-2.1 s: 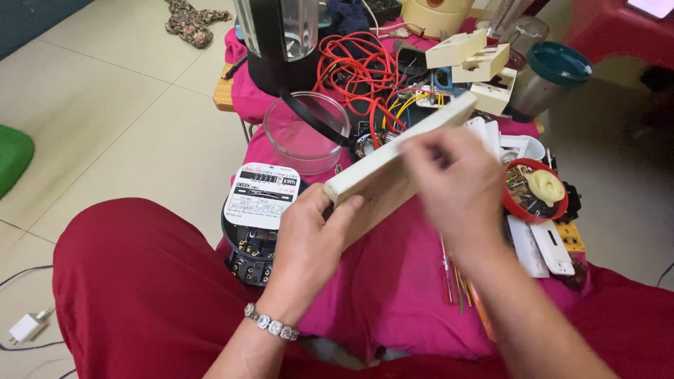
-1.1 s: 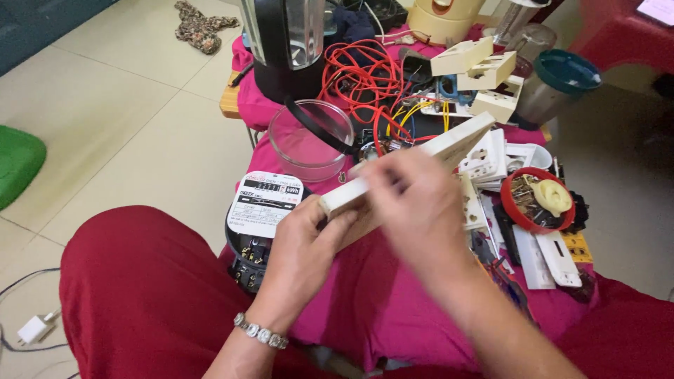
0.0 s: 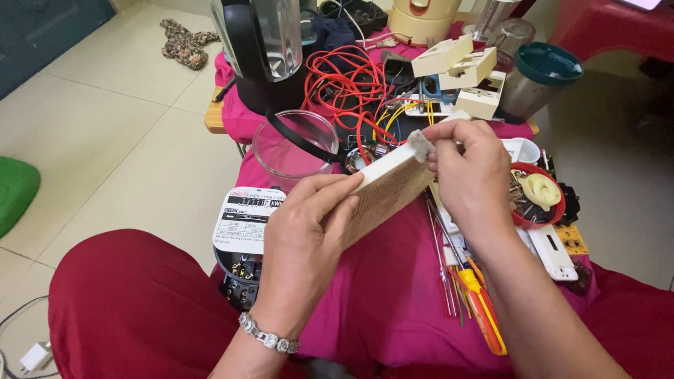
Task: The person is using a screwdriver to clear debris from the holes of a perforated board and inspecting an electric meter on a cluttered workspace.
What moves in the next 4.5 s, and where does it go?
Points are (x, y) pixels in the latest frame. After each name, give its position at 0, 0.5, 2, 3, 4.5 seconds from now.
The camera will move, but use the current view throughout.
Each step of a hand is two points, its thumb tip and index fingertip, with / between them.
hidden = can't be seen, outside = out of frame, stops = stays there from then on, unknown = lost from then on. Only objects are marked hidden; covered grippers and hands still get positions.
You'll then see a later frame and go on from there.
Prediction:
cream perforated plastic board: (390, 189) (388, 183) (419, 160) (422, 175) (414, 178)
small gray cleaning wad: (419, 145) (446, 119) (454, 100) (463, 99) (481, 102)
left hand: (351, 205)/(359, 179) (352, 207)/(360, 178) (419, 180)/(412, 144) (422, 167)/(406, 106) (392, 181)/(385, 151)
right hand: (443, 143)/(425, 142) (452, 119)/(457, 115) (464, 102)/(453, 105) (474, 104)/(470, 99) (491, 102)/(497, 108)

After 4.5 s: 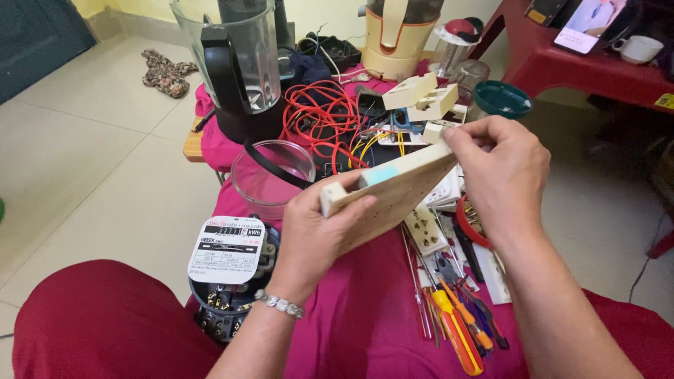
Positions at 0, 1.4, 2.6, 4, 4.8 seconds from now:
cream perforated plastic board: (388, 202) (405, 176) (410, 173) (380, 202) (382, 197)
small gray cleaning wad: (445, 134) (328, 190) (316, 180) (430, 135) (395, 282)
left hand: (367, 205)/(361, 177) (351, 205)/(354, 175) (347, 202)/(350, 184) (360, 204)/(355, 175) (362, 191)/(352, 160)
right hand: (454, 134)/(460, 139) (337, 199)/(341, 195) (322, 175)/(335, 182) (434, 126)/(445, 134) (393, 276)/(396, 272)

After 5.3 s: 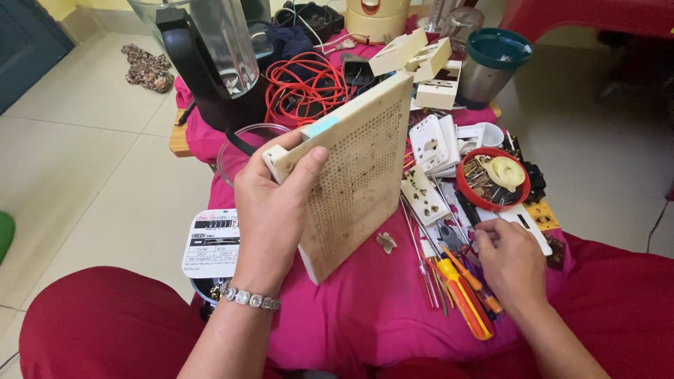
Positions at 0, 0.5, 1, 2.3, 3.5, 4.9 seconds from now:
cream perforated plastic board: (351, 177) (342, 170) (337, 171) (338, 170) (343, 175) (471, 161)
long blue-handled screwdriver: (463, 232) (463, 232) (463, 232) (462, 230) (496, 183) (578, 265)
left hand: (321, 157)/(305, 136) (314, 165)/(299, 140) (306, 164)/(293, 138) (308, 165)/(294, 140) (300, 148)/(297, 136) (442, 223)/(387, 170)
right hand: (481, 235)/(483, 234) (419, 262)/(429, 258) (430, 254)/(427, 239) (477, 237)/(471, 234) (499, 177)/(495, 167) (524, 198)/(517, 193)

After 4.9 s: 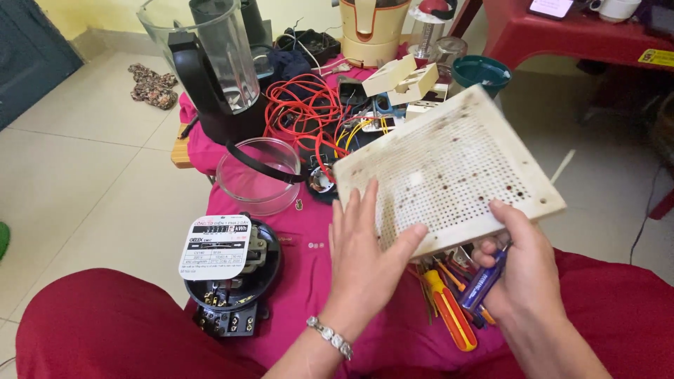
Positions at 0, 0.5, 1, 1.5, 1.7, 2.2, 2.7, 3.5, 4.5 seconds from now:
cream perforated plastic board: (448, 174) (445, 169) (393, 135) (381, 125) (388, 130) (395, 136) (392, 137) stops
long blue-handled screwdriver: (510, 244) (469, 241) (407, 237) (445, 216) (456, 202) (452, 248) (447, 251) (441, 257) (438, 256)
left hand: (421, 229)/(373, 181) (402, 237)/(379, 214) (410, 171)/(363, 117) (403, 175)/(366, 120) (414, 183)/(376, 129) (416, 193)/(383, 126) (420, 197)/(383, 131) (416, 201)/(381, 133) (414, 206)/(383, 139)
right hand: (496, 208)/(491, 204) (446, 220)/(452, 202) (377, 230)/(394, 228) (439, 217)/(418, 188) (460, 221)/(452, 171) (459, 272)/(438, 206) (451, 273)/(436, 208) (445, 282)/(432, 211) (439, 276)/(429, 213)

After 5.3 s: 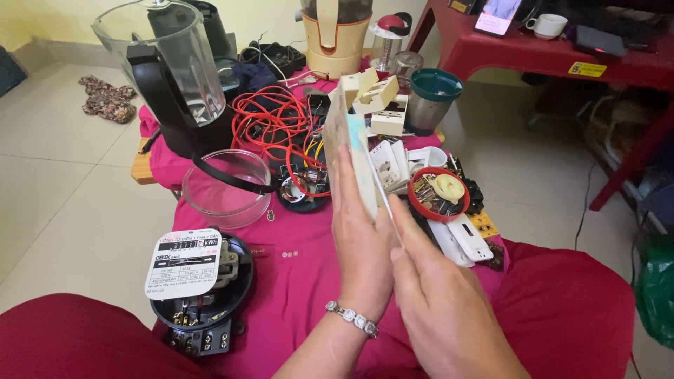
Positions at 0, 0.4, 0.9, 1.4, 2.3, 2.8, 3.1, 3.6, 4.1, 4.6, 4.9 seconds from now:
long blue-handled screwdriver: (399, 240) (402, 232) (397, 246) (394, 249) (393, 246) (394, 255) (396, 249) (404, 234) (408, 243) (403, 234) (403, 246)
right hand: (402, 261)/(395, 208) (405, 256)/(401, 198) (403, 271)/(394, 212) (399, 269)/(389, 208) (395, 268)/(384, 218) (393, 263)/(388, 215) (396, 262)/(389, 213) (405, 253)/(399, 204) (408, 262)/(403, 213) (404, 251)/(396, 198) (405, 261)/(399, 213)

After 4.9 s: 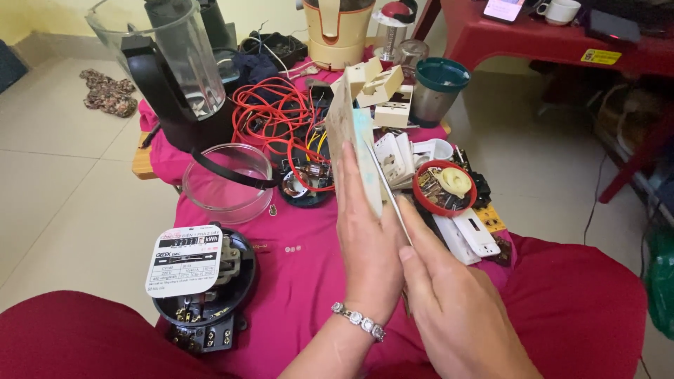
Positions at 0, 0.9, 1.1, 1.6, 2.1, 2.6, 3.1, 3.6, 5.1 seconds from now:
cream perforated plastic board: (355, 142) (356, 144) (359, 148) (360, 149) (358, 148) (352, 128) (341, 126) (326, 165) (360, 124)
long blue-handled screwdriver: (409, 240) (408, 238) (408, 230) (406, 232) (399, 224) (414, 200) (404, 203) (394, 202) (415, 228)
left hand: (387, 208)/(346, 148) (389, 211)/(350, 150) (393, 211)/(354, 153) (397, 211)/(352, 154) (391, 211)/(349, 153) (360, 190)/(337, 126) (340, 187)/(328, 124) (306, 189)/(308, 136) (379, 174)/(342, 109)
right hand: (411, 255)/(405, 207) (408, 255)/(406, 207) (409, 249)/(403, 194) (407, 251)/(402, 198) (402, 244)/(394, 189) (406, 198)/(400, 157) (393, 194)/(376, 192) (392, 202)/(380, 173) (408, 215)/(400, 186)

